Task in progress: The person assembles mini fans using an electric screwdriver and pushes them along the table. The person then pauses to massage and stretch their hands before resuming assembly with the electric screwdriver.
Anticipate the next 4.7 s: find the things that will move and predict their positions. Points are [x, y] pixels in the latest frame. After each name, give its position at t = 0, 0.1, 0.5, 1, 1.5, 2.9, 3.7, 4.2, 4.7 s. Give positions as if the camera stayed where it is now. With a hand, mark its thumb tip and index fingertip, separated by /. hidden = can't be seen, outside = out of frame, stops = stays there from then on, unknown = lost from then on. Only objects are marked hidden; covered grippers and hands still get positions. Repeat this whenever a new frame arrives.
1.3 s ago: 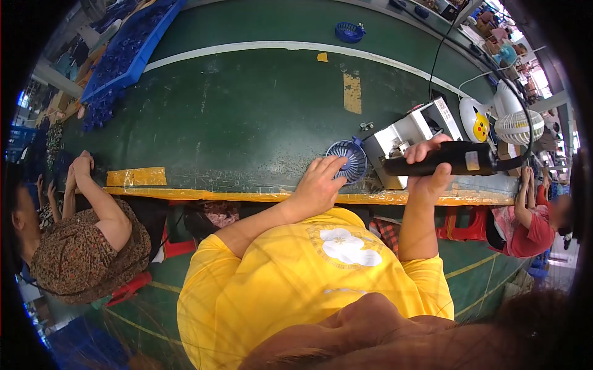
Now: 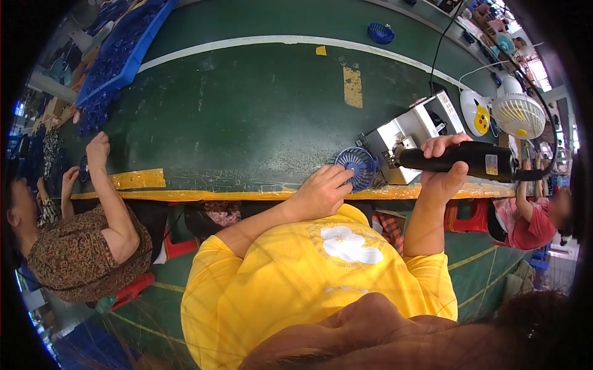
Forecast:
blue mini fan head: [356, 168] [356, 169] [359, 170] [346, 152] [354, 21] stops
black electric screwdriver: [454, 160] [443, 155] [392, 145] [424, 151] [401, 173] [310, 116] [325, 134] stops
left hand: [341, 194]/[347, 188] [343, 196]/[348, 188] [342, 194]/[347, 188] [327, 178]/[330, 172] [136, 119]/[117, 119] [238, 146]/[226, 134] [236, 146]/[226, 134] [305, 167]/[308, 153] [301, 181]/[307, 169]
right hand: [463, 170]/[454, 136] [452, 169]/[441, 133] [372, 162]/[374, 129] [428, 162]/[418, 124] [389, 190]/[388, 149] [321, 138]/[325, 111] [347, 191]/[348, 185] [345, 188]/[345, 183] [343, 188]/[344, 178]

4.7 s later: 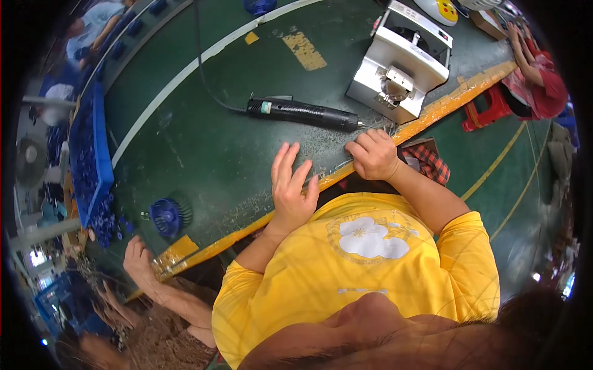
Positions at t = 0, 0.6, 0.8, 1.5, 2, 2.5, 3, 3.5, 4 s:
left hand: [311, 177]/[309, 163] [431, 161]/[444, 147] [443, 133]/[458, 114] [433, 112]/[448, 95] [433, 110]/[448, 96] [436, 109]/[450, 96] stops
right hand: [357, 157]/[351, 148] [367, 169]/[364, 162] [400, 176]/[399, 172] [403, 98]/[407, 98] [397, 91]/[399, 86] [397, 99]/[397, 91] [404, 99]/[404, 97] [401, 94]/[398, 92] [384, 95]/[386, 90]

